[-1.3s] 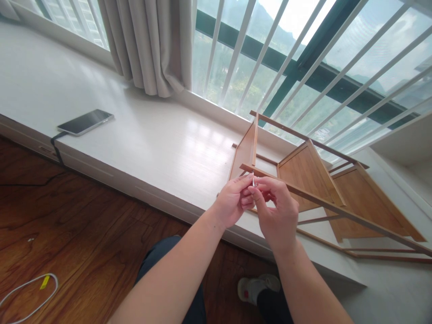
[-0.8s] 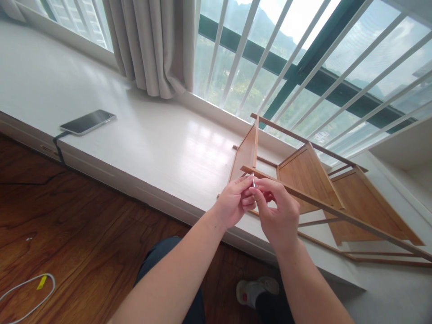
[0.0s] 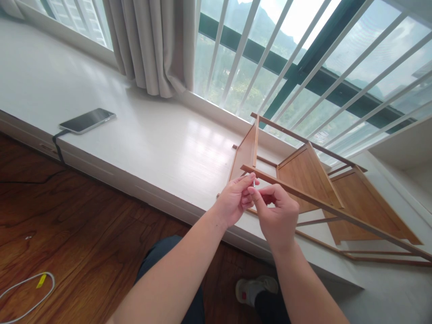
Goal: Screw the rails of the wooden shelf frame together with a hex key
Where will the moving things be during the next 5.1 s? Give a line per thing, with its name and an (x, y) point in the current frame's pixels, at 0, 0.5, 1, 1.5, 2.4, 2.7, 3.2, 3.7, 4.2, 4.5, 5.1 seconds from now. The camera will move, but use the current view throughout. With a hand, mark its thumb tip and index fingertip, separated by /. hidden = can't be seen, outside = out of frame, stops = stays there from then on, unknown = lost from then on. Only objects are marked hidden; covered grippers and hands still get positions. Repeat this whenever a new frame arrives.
right hand: (251, 190)/(255, 197) (249, 187)/(244, 197) (249, 193)/(257, 193) (254, 192)/(261, 188) (253, 191)/(260, 193) (252, 190)/(258, 195) (251, 191)/(249, 193) (250, 193)/(250, 194) (254, 193)/(262, 186) (255, 192)/(262, 185) (254, 190)/(258, 192)

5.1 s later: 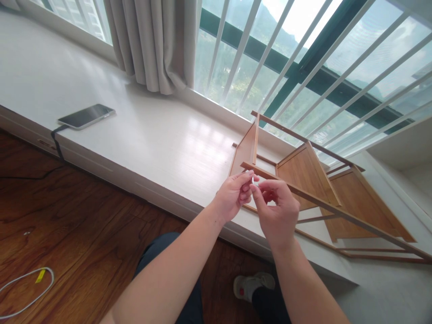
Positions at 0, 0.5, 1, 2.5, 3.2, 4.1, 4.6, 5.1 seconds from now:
right hand: (253, 187)/(257, 189) (250, 187)/(246, 190) (249, 189)/(248, 191) (256, 185)/(260, 186) (251, 183)/(246, 190) (254, 188)/(260, 183) (254, 187)/(258, 185) (250, 187)/(248, 187)

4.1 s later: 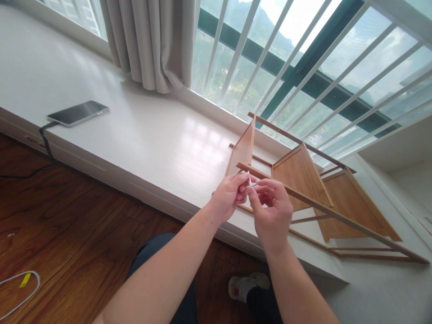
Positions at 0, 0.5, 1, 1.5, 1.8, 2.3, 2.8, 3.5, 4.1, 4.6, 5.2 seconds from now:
right hand: (249, 189)/(256, 184) (249, 188)/(253, 186) (245, 188)/(244, 188) (244, 187)/(244, 188) (244, 190)/(249, 186) (249, 190)/(253, 184) (249, 189)/(253, 183) (259, 194)/(263, 184) (266, 205)/(269, 193) (296, 213)/(291, 218) (302, 213)/(292, 207)

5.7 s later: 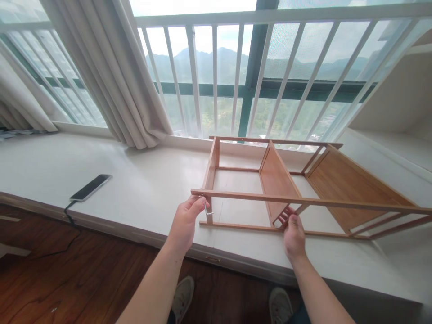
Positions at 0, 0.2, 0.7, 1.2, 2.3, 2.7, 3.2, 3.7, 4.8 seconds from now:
silver L-shaped hex key: (207, 211) (207, 219) (215, 229) (211, 238) (209, 231) (209, 230) stops
wooden three-tier shelf frame: (287, 187) (280, 184) (277, 183) (274, 187) (260, 183) stops
left hand: (204, 198)/(207, 204) (203, 205)/(206, 214) (210, 216)/(216, 224) (207, 221)/(211, 234) (207, 215)/(211, 226) stops
right hand: (293, 214)/(285, 208) (291, 209)/(283, 204) (291, 203)/(281, 199) (259, 239)/(264, 226) (217, 244)/(219, 232) (215, 239)/(211, 232) (212, 235)/(204, 229) (213, 233)/(206, 229) (209, 237)/(209, 235)

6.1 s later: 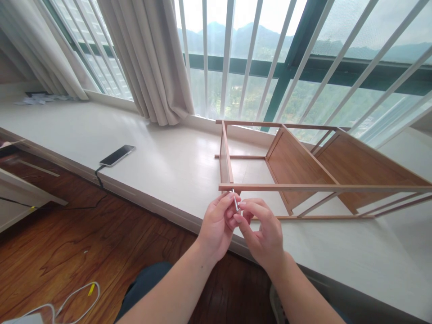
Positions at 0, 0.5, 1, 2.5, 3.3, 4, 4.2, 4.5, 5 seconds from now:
right hand: (239, 218)/(239, 206) (240, 217)/(238, 206) (240, 214)/(238, 204) (238, 214)/(239, 217) (238, 216)/(243, 213) stops

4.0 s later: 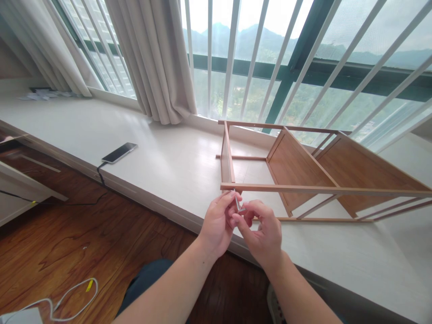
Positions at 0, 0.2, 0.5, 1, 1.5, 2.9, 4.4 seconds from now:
right hand: (237, 216)/(243, 208) (237, 215)/(241, 207) (241, 213)/(241, 207) (241, 213)/(243, 209) (240, 214)/(243, 215) (239, 214)/(236, 217) (240, 215)/(241, 207)

